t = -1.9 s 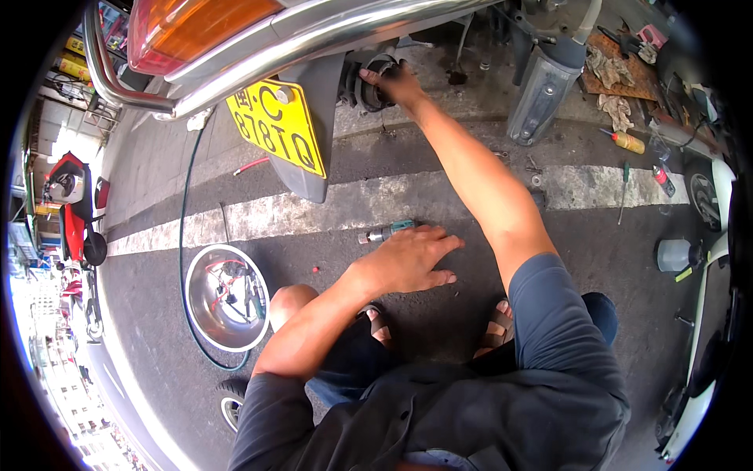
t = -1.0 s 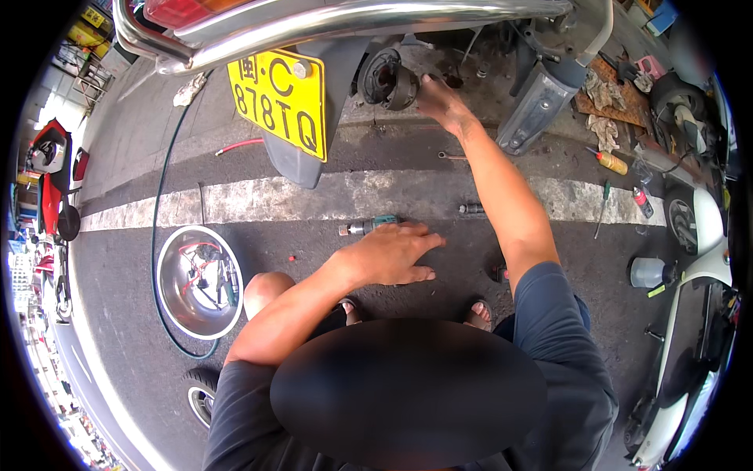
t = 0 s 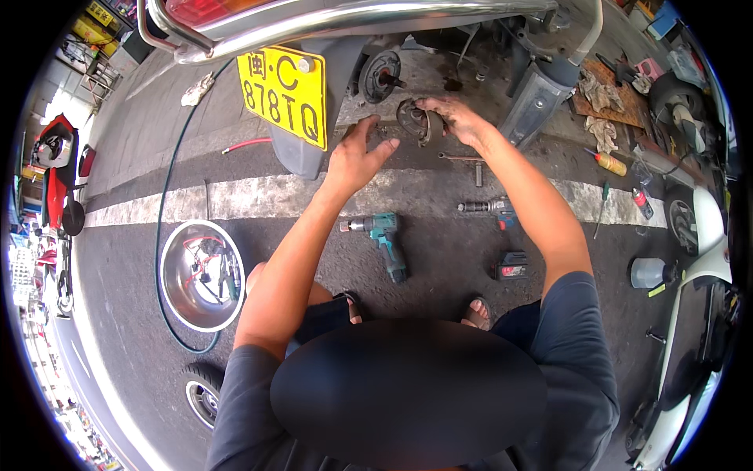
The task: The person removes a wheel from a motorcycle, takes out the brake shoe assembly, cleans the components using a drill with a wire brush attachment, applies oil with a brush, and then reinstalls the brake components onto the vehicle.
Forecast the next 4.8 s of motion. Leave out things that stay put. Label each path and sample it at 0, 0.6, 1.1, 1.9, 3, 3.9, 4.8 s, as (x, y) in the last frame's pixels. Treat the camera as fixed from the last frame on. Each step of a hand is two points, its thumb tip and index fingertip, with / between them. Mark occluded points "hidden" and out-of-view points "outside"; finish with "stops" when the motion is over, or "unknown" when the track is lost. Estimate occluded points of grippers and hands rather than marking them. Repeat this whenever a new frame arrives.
ring-shaped metal brake shoe assembly: (416, 120) (442, 182) (457, 185) (452, 191) (428, 140) (438, 166) (428, 178)
left hand: (398, 147)/(380, 121) (420, 149)/(423, 150) (426, 146)/(440, 147) (426, 133)/(442, 146) (400, 122)/(405, 125) (423, 139)/(427, 134) (411, 144)/(421, 136)
right hand: (423, 101)/(417, 105) (453, 152)/(443, 152) (472, 149)/(449, 155) (470, 150)/(443, 151) (460, 135)/(441, 135) (451, 147)/(442, 147) (445, 157)/(432, 157)

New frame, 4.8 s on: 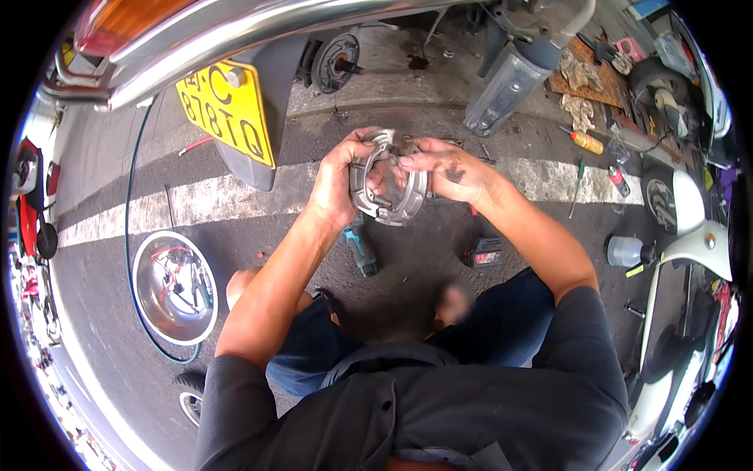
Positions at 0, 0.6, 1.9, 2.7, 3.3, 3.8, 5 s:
ring-shaped metal brake shoe assembly: (388, 180) (416, 188) (516, 344) (509, 368) (530, 347) (556, 337) (542, 330)
left hand: (366, 145)/(378, 132) (404, 158)/(425, 146) (540, 330)/(554, 312) (530, 372)/(555, 354) (541, 329)/(554, 311) (540, 330)/(552, 318) (548, 308)/(549, 269)
right hand: (406, 158)/(392, 156) (429, 167)/(417, 165) (541, 347)/(539, 322) (534, 370)/(545, 338) (561, 343)/(555, 338) (581, 349)/(572, 341) (558, 356)/(558, 352)

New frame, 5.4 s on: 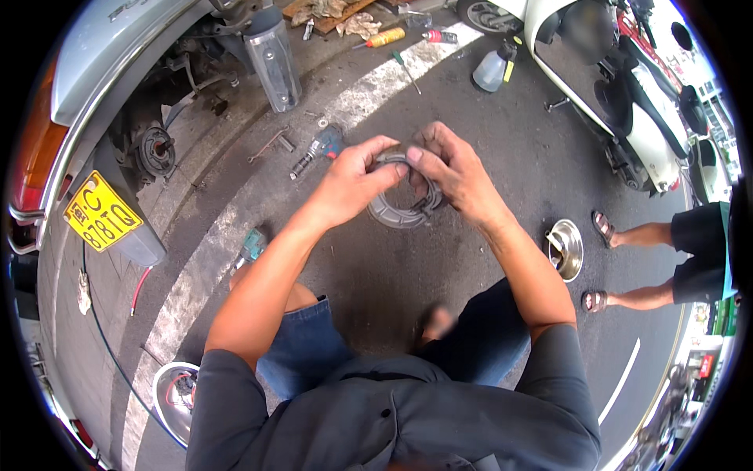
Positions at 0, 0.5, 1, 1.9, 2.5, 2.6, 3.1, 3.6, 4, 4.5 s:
ring-shaped metal brake shoe assembly: (405, 192) (422, 171) (418, 168) (423, 176) (406, 173) (396, 158) (384, 142) (400, 145) (308, 148) (237, 146)
left hand: (404, 165)/(404, 151) (418, 164)/(418, 142) (418, 153)/(415, 141) (402, 132)/(409, 143) (390, 135)/(391, 146) (374, 125)/(378, 136) (349, 112)/(355, 122) (360, 124)/(380, 130) (296, 146)/(289, 135) (228, 140)/(227, 136)
right hand: (414, 147)/(419, 149) (445, 129)/(439, 142) (444, 126)/(438, 140) (452, 123)/(437, 134) (429, 133)/(424, 145) (428, 144)/(418, 148) (412, 160)/(409, 170) (425, 149)/(419, 156) (342, 155)/(344, 163) (275, 265)/(283, 243)

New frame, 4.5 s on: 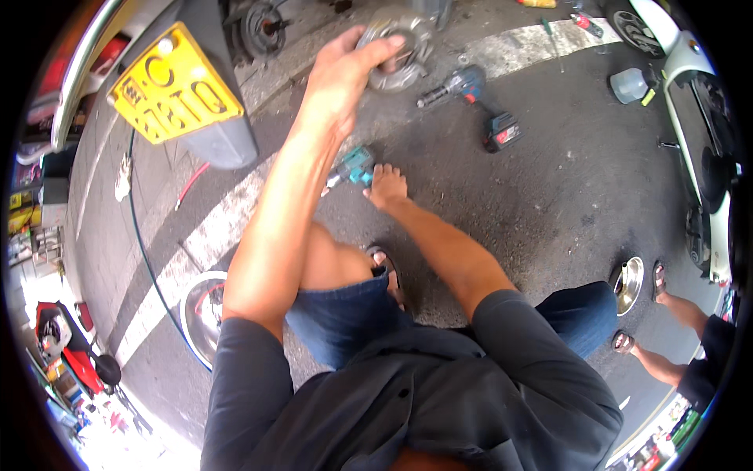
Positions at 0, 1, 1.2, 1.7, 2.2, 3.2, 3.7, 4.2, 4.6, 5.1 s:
ring-shaped metal brake shoe assembly: (397, 53) (516, 88) (541, 135) (539, 158) (530, 149) (544, 138) (543, 136) (539, 140) (551, 128) (551, 143)
teal cordless drill with abrasive attachment: (356, 167) (663, 187) (613, 193) (596, 190) (590, 191) (599, 201) (600, 204) (590, 208) (606, 199) (601, 202)
left hand: (391, 42)/(382, 37) (524, 88)/(508, 74) (552, 129)/(542, 119) (545, 151)/(538, 145) (538, 149)/(530, 139) (549, 143)/(541, 131) (548, 143)/(539, 130) (550, 144)/(542, 130) (554, 134)/(546, 113) (561, 148)/(550, 136)
right hand: (363, 192)/(377, 169) (620, 190)/(625, 158) (587, 203)/(593, 175) (572, 201)/(575, 187) (568, 206)/(573, 195) (575, 209)/(592, 181) (580, 207)/(594, 181) (576, 209)/(593, 181) (581, 207)/(596, 184) (575, 213)/(593, 183)

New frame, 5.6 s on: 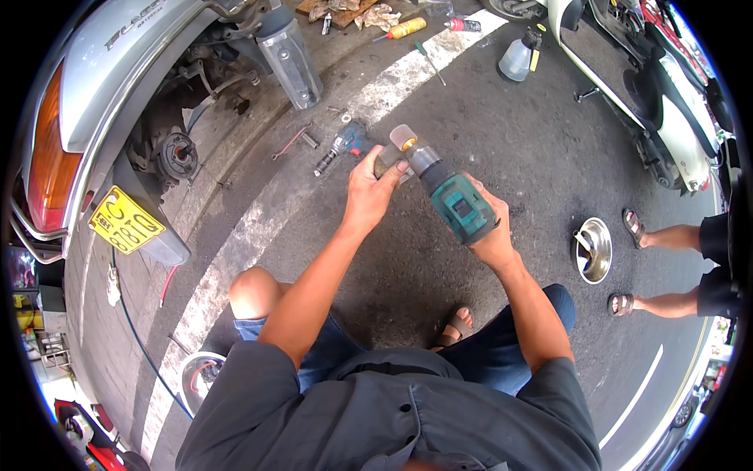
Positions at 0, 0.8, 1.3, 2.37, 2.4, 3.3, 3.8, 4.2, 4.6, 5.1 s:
teal cordless drill with abrasive attachment: (459, 205) (469, 202) (465, 203) (478, 194) (479, 194) (475, 195) (468, 201) (458, 214) (471, 204) (476, 202)
left hand: (406, 162)/(399, 162) (404, 160)/(397, 158) (402, 157)/(396, 150) (392, 152)/(398, 154) (396, 154)/(401, 153) (402, 158)/(397, 151) stops
right hand: (449, 217)/(457, 178) (456, 214)/(462, 181) (460, 207)/(465, 175) (460, 214)/(469, 176) (460, 216)/(469, 175) (457, 210)/(470, 171) (461, 207)/(468, 171) (455, 211)/(460, 182) (460, 207)/(469, 176) (466, 206)/(473, 175)

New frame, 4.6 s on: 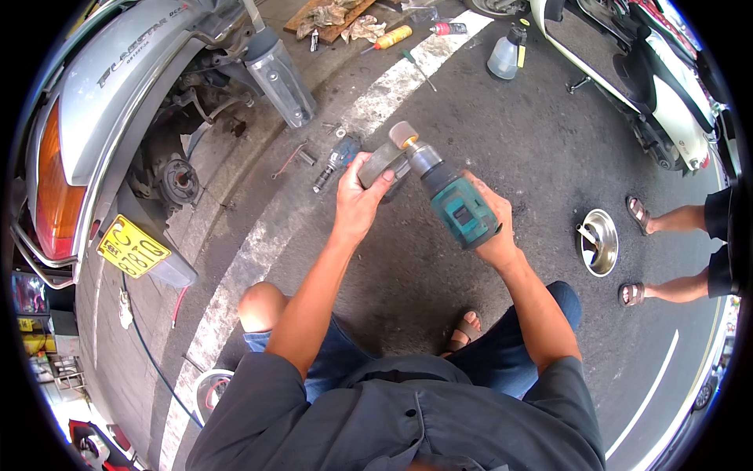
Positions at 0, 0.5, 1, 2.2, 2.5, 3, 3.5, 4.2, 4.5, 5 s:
ring-shaped metal brake shoe assembly: (384, 165) (382, 163) (389, 169) (386, 172) (391, 167) (392, 169) (386, 160) (394, 167) (410, 186) (408, 217)
teal cordless drill with abrasive attachment: (461, 208) (466, 206) (495, 180) (466, 205) (472, 202) (471, 207) (479, 200) (486, 177) (481, 172) (473, 172)
left hand: (391, 170)/(384, 164) (390, 171)/(383, 163) (381, 171)/(382, 163) (400, 183)/(390, 174) (401, 182)/(392, 170) (405, 184)/(395, 171) (399, 175)/(387, 165) (375, 169)/(385, 164) (350, 173)/(402, 182) (394, 199)/(415, 189)
right hand: (451, 213)/(456, 180) (457, 211)/(460, 179) (473, 206)/(478, 186) (449, 218)/(455, 200) (451, 219)/(457, 193) (451, 224)/(458, 186) (458, 216)/(464, 198) (466, 194)/(457, 175) (469, 186)/(452, 179) (454, 200)/(445, 180)

